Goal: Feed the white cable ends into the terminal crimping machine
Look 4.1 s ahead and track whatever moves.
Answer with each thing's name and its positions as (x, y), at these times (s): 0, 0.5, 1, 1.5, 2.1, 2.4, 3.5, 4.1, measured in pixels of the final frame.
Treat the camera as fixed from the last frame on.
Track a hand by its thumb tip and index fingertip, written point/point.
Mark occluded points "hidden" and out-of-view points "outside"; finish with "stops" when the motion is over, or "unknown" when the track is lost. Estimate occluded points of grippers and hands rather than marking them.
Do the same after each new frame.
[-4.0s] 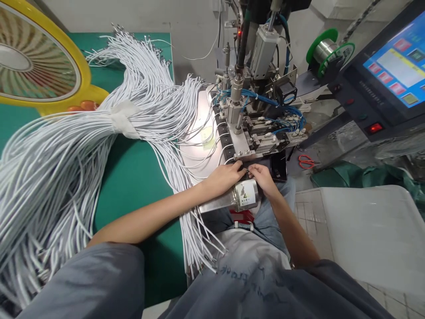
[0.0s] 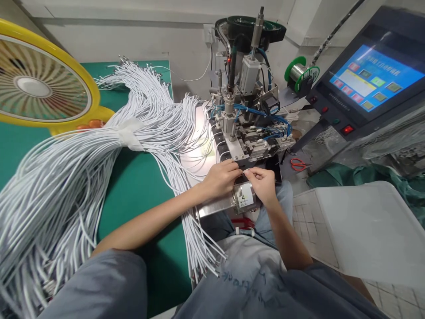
white cable: (244, 171) (242, 172) (244, 172) (228, 165) (228, 164) (228, 164) (219, 160) (224, 154)
white cable: hidden hidden hidden hidden hidden hidden (203, 221) (252, 184)
left hand: (237, 172)/(240, 176) (241, 174)/(241, 178) (238, 173)/(240, 177) (238, 175)/(235, 180) (235, 177)/(241, 175) (234, 178)/(240, 175) (222, 171)/(223, 174) (251, 187)/(253, 181)
right hand: (245, 172)/(243, 176) (245, 171)/(240, 173) (246, 171)/(245, 179) (248, 172)/(245, 174) (245, 171)/(245, 175) (245, 170)/(244, 173) (200, 227)/(201, 216) (252, 187)/(252, 187)

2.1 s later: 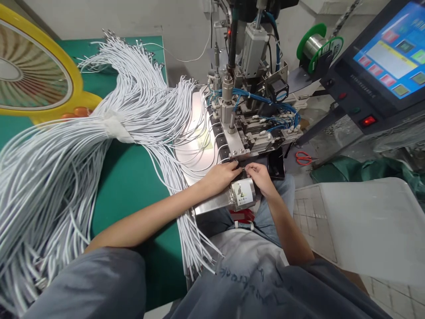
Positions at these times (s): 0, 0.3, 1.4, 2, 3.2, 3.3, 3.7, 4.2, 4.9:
white cable: (226, 159) (225, 160) (218, 153) (221, 148) stops
white cable: hidden hidden (198, 219) (252, 183) (249, 177) stops
left hand: (234, 173)/(240, 170) (233, 174)/(239, 170) (219, 166)/(221, 169) (250, 187)/(253, 179) (242, 179)/(251, 181) (244, 179)/(251, 181) (244, 179)/(251, 182) (247, 182)/(249, 186) (248, 182)/(247, 185)
right hand: (244, 167)/(245, 171) (244, 166)/(244, 168) (195, 225)/(196, 213) (252, 186)/(251, 186) (251, 176)/(250, 180) stops

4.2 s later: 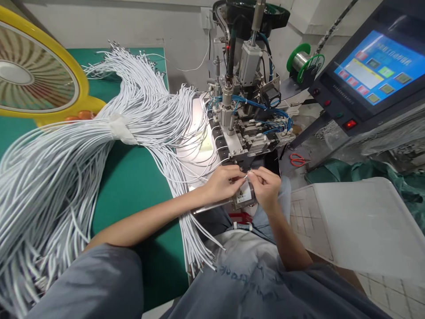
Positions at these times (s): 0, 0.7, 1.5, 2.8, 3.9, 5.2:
white cable: (246, 175) (246, 174) (245, 170) (224, 160) (223, 161) (220, 167)
left hand: (246, 178)/(247, 183) (246, 179)/(246, 182) (245, 175)/(246, 177) (232, 173)/(239, 171) (225, 174)/(225, 179) (232, 176)/(232, 179)
right hand: (250, 173)/(247, 180) (249, 170)/(246, 178) (251, 167)/(250, 170) (243, 168)/(243, 170) (241, 166)/(245, 171) (207, 228)/(208, 234)

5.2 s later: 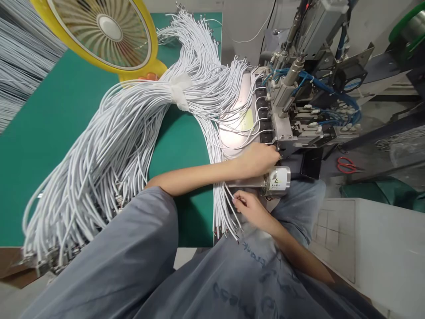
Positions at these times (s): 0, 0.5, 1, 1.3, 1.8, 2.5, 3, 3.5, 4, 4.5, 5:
white cable: (264, 144) (265, 127) stops
white cable: (233, 196) (293, 164) (297, 160) (297, 160) (295, 161) (295, 161) (294, 158) (295, 160) (295, 156) (291, 155) (289, 154)
left hand: (271, 158)/(268, 161) (286, 166)/(285, 169) (297, 164)/(298, 169) (293, 163)/(299, 167) (289, 161)/(294, 165) (287, 161)/(290, 166) (289, 161)/(290, 162) (295, 165)/(295, 167) (294, 162)/(293, 165) (289, 159)/(287, 166) (287, 157)/(287, 164)
right hand: (235, 199)/(234, 205) (297, 164)/(298, 162) (300, 160)/(293, 160) (302, 159)/(295, 161) (302, 160)/(297, 167) (299, 161)/(295, 167) (301, 158)/(291, 167) (301, 155)/(292, 163) (303, 156)/(301, 147) (299, 155)/(295, 149) (297, 153)/(292, 154)

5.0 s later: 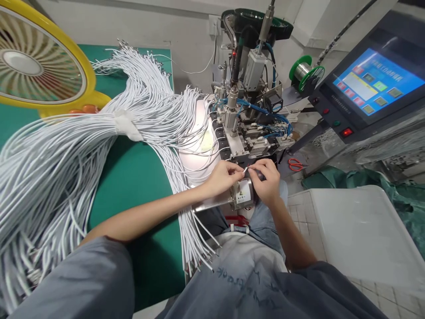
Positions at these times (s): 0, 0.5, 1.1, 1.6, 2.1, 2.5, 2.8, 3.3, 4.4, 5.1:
white cable: (245, 170) (248, 171) (226, 161) (226, 161) (227, 161) (225, 161) (226, 161) (226, 162) (224, 163) (225, 149)
white cable: hidden hidden hidden hidden hidden hidden hidden hidden (200, 227) (251, 185)
left hand: (244, 174)/(245, 180) (245, 174)/(247, 181) (236, 172)/(241, 172) (231, 174)/(240, 170) (233, 173)/(240, 170) (233, 174)/(239, 171) (232, 174)/(240, 170) (227, 175)/(226, 179) (220, 169)/(223, 169) (253, 188)/(251, 181)
right hand: (251, 169)/(248, 170) (251, 168)/(250, 171) (244, 168)/(243, 171) (243, 168)/(243, 172) (246, 169)/(243, 170) (245, 169)/(244, 171) (244, 169)/(245, 170) (241, 165)/(245, 172) (196, 230)/(199, 233) (250, 185)/(253, 185)

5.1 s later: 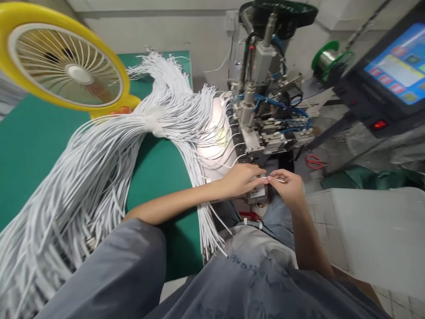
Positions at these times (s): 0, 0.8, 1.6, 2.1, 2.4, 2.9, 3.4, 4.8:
white cable: (267, 178) (270, 172) (265, 173) (265, 173) (266, 170) (258, 163) (242, 155) (235, 151)
left hand: (269, 180)/(267, 175) (267, 174)/(268, 180) (264, 175)/(261, 180) (265, 175)/(263, 178) (255, 167)/(260, 170) (254, 168)/(252, 171) (250, 167)/(255, 166) (232, 165)/(236, 164)
right hand: (266, 178)/(269, 178) (274, 170)/(267, 171) (267, 171)/(262, 174) (268, 170)/(263, 171) (269, 170)/(269, 178) (265, 164)/(262, 165) (259, 162)/(259, 165) (246, 187)/(243, 197)

